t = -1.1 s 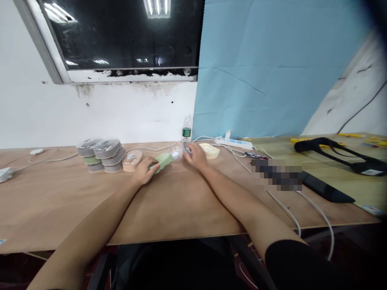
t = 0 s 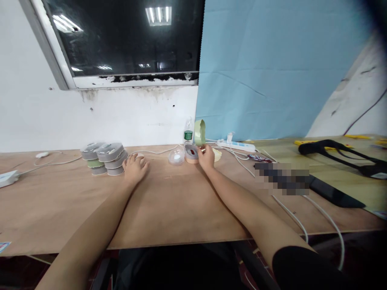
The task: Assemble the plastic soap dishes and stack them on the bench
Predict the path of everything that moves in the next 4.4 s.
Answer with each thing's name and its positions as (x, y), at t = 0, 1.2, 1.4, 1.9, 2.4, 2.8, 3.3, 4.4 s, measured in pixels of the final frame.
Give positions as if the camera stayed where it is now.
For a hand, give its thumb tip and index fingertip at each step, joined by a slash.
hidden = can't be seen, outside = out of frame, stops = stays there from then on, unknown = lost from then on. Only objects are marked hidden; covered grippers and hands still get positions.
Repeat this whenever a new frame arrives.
green plastic soap dish: (200, 133) (194, 147) (192, 148) stops
peach plastic soap dish: (135, 164) (149, 165) (149, 166) (149, 166) (149, 165) (149, 165) (150, 165) (157, 165)
left hand: (148, 163)/(145, 158) (153, 165)/(150, 161) (154, 166)/(150, 161) (153, 166)/(150, 161) (153, 166)/(149, 161) (153, 165)/(150, 161) (154, 165)/(150, 161) (160, 170)/(154, 158)
right hand: (199, 148)/(200, 145) (193, 153)/(191, 150) (193, 152)/(191, 150) (189, 156)/(190, 151) (188, 157)/(190, 153) (188, 157)/(191, 155) (190, 156)/(191, 156) (182, 159)/(181, 154)

